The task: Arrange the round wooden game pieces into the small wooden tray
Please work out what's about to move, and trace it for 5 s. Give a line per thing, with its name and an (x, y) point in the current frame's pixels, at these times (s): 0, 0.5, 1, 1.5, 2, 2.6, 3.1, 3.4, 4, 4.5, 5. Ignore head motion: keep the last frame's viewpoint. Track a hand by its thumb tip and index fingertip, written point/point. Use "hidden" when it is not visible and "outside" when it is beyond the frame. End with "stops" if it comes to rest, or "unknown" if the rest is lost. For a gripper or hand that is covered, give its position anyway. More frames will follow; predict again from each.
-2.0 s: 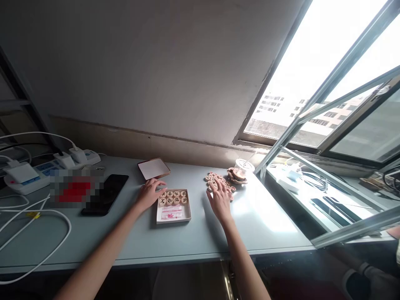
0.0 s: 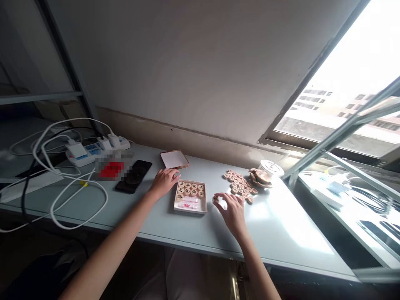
round wooden game piece: (216, 200) (200, 195) (190, 197) (186, 196) (184, 197) (184, 196) stops
left hand: (178, 175)/(179, 174) (128, 180)/(131, 167) (148, 179)/(151, 174) (123, 174)/(125, 167) (127, 174)/(131, 166) (127, 165)/(134, 160) (125, 164)/(131, 159) (127, 166)/(134, 161) (131, 168)/(136, 160) (143, 168)/(147, 165) (186, 183)/(188, 178)
right hand: (216, 200)/(215, 198) (200, 201)/(198, 197) (190, 198)/(186, 196) stops

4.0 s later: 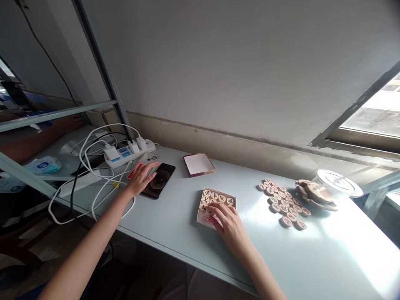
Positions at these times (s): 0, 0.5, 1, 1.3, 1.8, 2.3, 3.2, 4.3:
round wooden game piece: hidden hidden hidden hidden hidden (274, 220) (223, 218) (223, 219)
left hand: (155, 173)/(160, 164) (166, 175)/(170, 171) (212, 195)/(214, 188) (208, 194)/(211, 186) (207, 193)/(209, 191) stops
right hand: (214, 215)/(206, 208) (216, 214)/(211, 207) (215, 215)/(209, 209) (215, 217)/(210, 212) (216, 214)/(215, 216) (274, 215)/(273, 204) (222, 217)/(223, 216) (229, 223)/(227, 222)

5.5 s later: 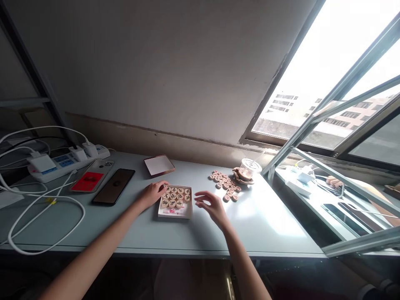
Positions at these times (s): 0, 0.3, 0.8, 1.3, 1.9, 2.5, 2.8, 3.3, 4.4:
small square wooden tray: (176, 202) (174, 200) (180, 191) stops
round wooden game piece: hidden hidden hidden hidden (215, 192) (175, 197) (169, 199) stops
round wooden game piece: hidden hidden hidden hidden hidden hidden hidden (207, 186) (181, 201)
left hand: (166, 187)/(170, 187) (167, 184)/(171, 184) (170, 178)/(173, 178) (170, 178)/(173, 178) (170, 179)/(173, 178) (170, 179)/(173, 178) (170, 179)/(173, 178) (170, 179)/(173, 179) (104, 199)/(106, 186)
right hand: (197, 202)/(197, 197) (183, 201)/(181, 201) (191, 191)/(190, 193) (188, 201)/(188, 194) (218, 192)/(215, 190) (174, 197)/(175, 197) (187, 190)/(187, 189) (209, 186)/(208, 185) (181, 200)/(182, 202)

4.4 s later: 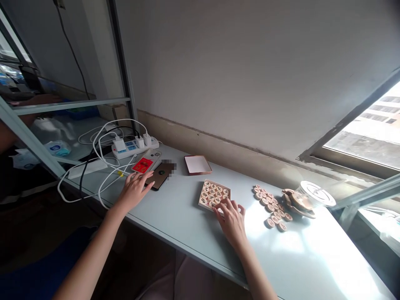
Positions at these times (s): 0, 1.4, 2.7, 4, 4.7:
round wooden game piece: hidden (251, 201) (217, 207) stops
left hand: (153, 183)/(155, 173) (207, 177)/(208, 178) (206, 182)/(210, 181) stops
right hand: (216, 207)/(216, 209) (253, 204)/(252, 200) (258, 203)/(260, 194) (250, 217)/(251, 206) (258, 221)/(251, 215)

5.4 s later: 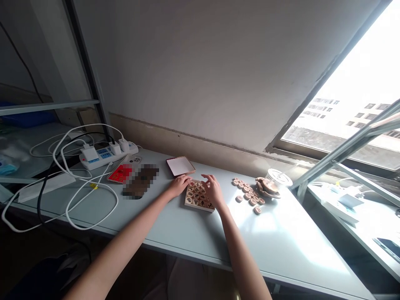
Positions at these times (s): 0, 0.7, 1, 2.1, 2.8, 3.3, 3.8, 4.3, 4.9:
round wooden game piece: (204, 182) (193, 184) stops
round wooden game piece: hidden (231, 183) (211, 180) (199, 183) stops
round wooden game piece: hidden hidden hidden (223, 184) (205, 185) stops
round wooden game piece: hidden hidden hidden hidden hidden (233, 185) (213, 185) (210, 186) (210, 186)
left hand: (191, 179)/(193, 179) (192, 178)/(193, 181) (193, 179)/(193, 182) (190, 178)/(193, 181) (191, 178)/(193, 181) (190, 178)/(193, 181) (194, 180)/(186, 186) (191, 184)/(186, 190) (191, 183)/(187, 190)
right hand: (204, 182)/(202, 176) (232, 186)/(229, 181) (213, 182)/(211, 178) (223, 183)/(222, 183) (214, 182)/(213, 178) (235, 185)/(233, 184) (212, 187)/(213, 185) (231, 185)/(232, 182) (207, 189)/(205, 184)

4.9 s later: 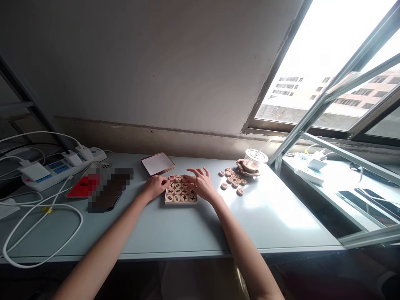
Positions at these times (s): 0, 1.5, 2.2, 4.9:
round wooden game piece: (188, 182) (172, 183) stops
round wooden game piece: hidden hidden (202, 174) (177, 186)
left hand: (169, 180)/(167, 188) (173, 179)/(167, 188) (173, 186)/(173, 184) (121, 203)/(89, 187)
right hand: (187, 183)/(184, 178) (217, 173)/(216, 166) (202, 176)/(203, 173) (225, 179)/(226, 170)

